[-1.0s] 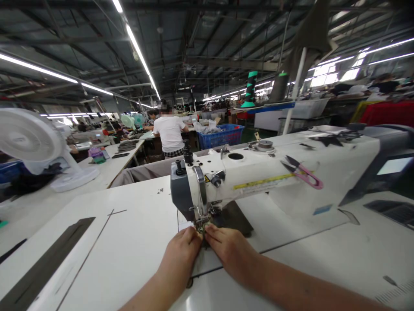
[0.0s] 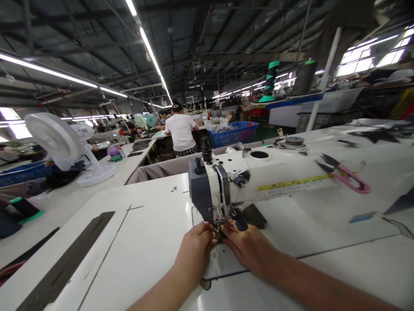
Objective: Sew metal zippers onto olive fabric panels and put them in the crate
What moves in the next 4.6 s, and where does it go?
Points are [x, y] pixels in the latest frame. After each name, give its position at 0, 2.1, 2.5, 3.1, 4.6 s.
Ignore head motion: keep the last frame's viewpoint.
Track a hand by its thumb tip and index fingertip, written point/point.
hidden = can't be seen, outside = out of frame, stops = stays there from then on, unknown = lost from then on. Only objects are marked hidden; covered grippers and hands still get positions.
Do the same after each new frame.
olive fabric panel with metal zipper: [246, 218] [261, 259] [262, 247] [271, 253] [266, 253]
left hand: [214, 238]/[219, 242] [225, 259]/[226, 285] outside [219, 256]/[226, 246] [218, 240]/[222, 242]

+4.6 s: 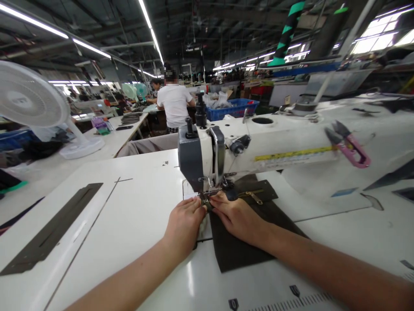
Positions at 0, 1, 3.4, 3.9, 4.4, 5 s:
olive fabric panel with metal zipper: hidden hidden hidden hidden [245, 286] outside

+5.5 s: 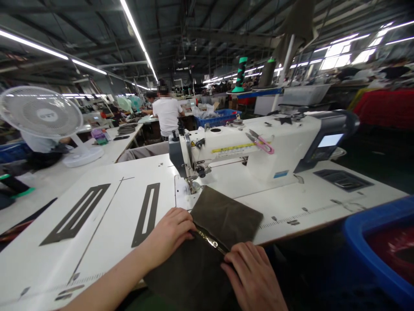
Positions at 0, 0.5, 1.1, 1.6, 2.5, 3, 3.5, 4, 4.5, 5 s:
olive fabric panel with metal zipper: [207, 244] [208, 241] [246, 235] [229, 229] [229, 218] [219, 208] [222, 213] [225, 220] [225, 222] [223, 213]
olive slotted zipper facing strip: [147, 213] [147, 213] [147, 213] [147, 213] [147, 213] [163, 246] [169, 242] [199, 225] [200, 230] [197, 218]
left hand: [193, 232]/[197, 235] [199, 225]/[200, 229] [205, 260]/[209, 236] [204, 250]/[198, 205] [187, 279]/[190, 234] [162, 300]/[163, 256] [157, 241]/[163, 228] [186, 215]/[195, 210] stops
right hand: [229, 259]/[226, 267] [237, 250]/[232, 256] [209, 192]/[211, 199] [224, 188]/[235, 196] [203, 218]/[198, 201] [203, 218]/[199, 210] unknown

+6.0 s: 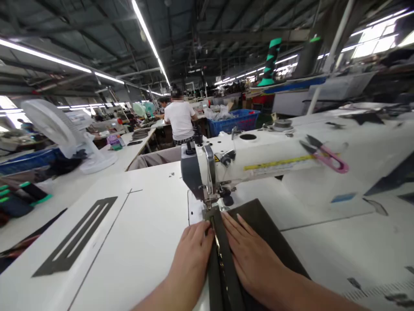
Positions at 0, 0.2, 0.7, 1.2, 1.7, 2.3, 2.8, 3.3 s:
olive fabric panel with metal zipper: [256, 246] [253, 228] [250, 222] [252, 228] [250, 227] [253, 237] [250, 227] [242, 214]
olive slotted zipper facing strip: [221, 257] [220, 243] [219, 233] [220, 243] [218, 237] [219, 240] [218, 229] [215, 214]
left hand: [207, 243]/[216, 233] [210, 230]/[216, 222] [211, 232]/[216, 220] [211, 227]/[215, 222] [207, 223]/[215, 217] [213, 248]/[219, 238] [212, 233]/[217, 227] [208, 221]/[213, 217]
right hand: [229, 248]/[212, 225] [229, 237]/[212, 216] [230, 239]/[212, 215] [227, 237]/[213, 218] [227, 237]/[214, 220] [233, 289]/[218, 283] [226, 265]/[216, 265] [223, 243]/[213, 245]

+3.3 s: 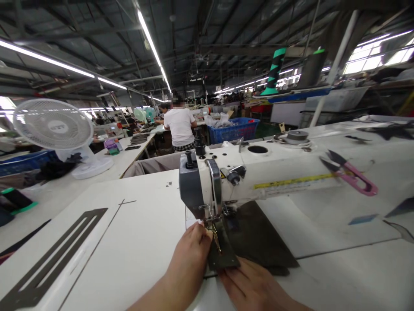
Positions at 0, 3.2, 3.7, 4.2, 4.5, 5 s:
olive fabric panel with metal zipper: [249, 238] [242, 242] [248, 241] [251, 237] [253, 237] [249, 229]
olive slotted zipper facing strip: [218, 238] [213, 248] [217, 246] [219, 246] [219, 246] [218, 238]
left hand: [209, 243]/[215, 239] outside/[224, 309] [213, 281]/[222, 269] [215, 278]/[225, 269] [217, 276]/[224, 269] [217, 254]/[222, 252]
right hand: [229, 278]/[216, 277] [226, 226]/[225, 226] [233, 278]/[215, 266] [228, 280]/[213, 274] [230, 280]/[217, 275] [228, 258]/[215, 257]

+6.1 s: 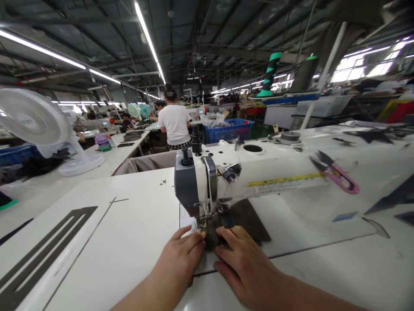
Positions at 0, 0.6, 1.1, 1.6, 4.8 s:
olive fabric panel with metal zipper: [239, 220] [239, 221] [238, 218] [238, 217] [258, 266]
olive slotted zipper facing strip: [211, 229] [206, 230] [205, 229] [206, 229] [236, 230]
left hand: [202, 252]/[211, 248] [201, 242]/[207, 238] [202, 237]/[205, 237] [200, 234]/[203, 236] [205, 251]/[208, 248]
right hand: [220, 262]/[215, 260] [218, 238]/[207, 231] [216, 229]/[210, 237] [215, 227]/[209, 235] [251, 210]/[250, 212]

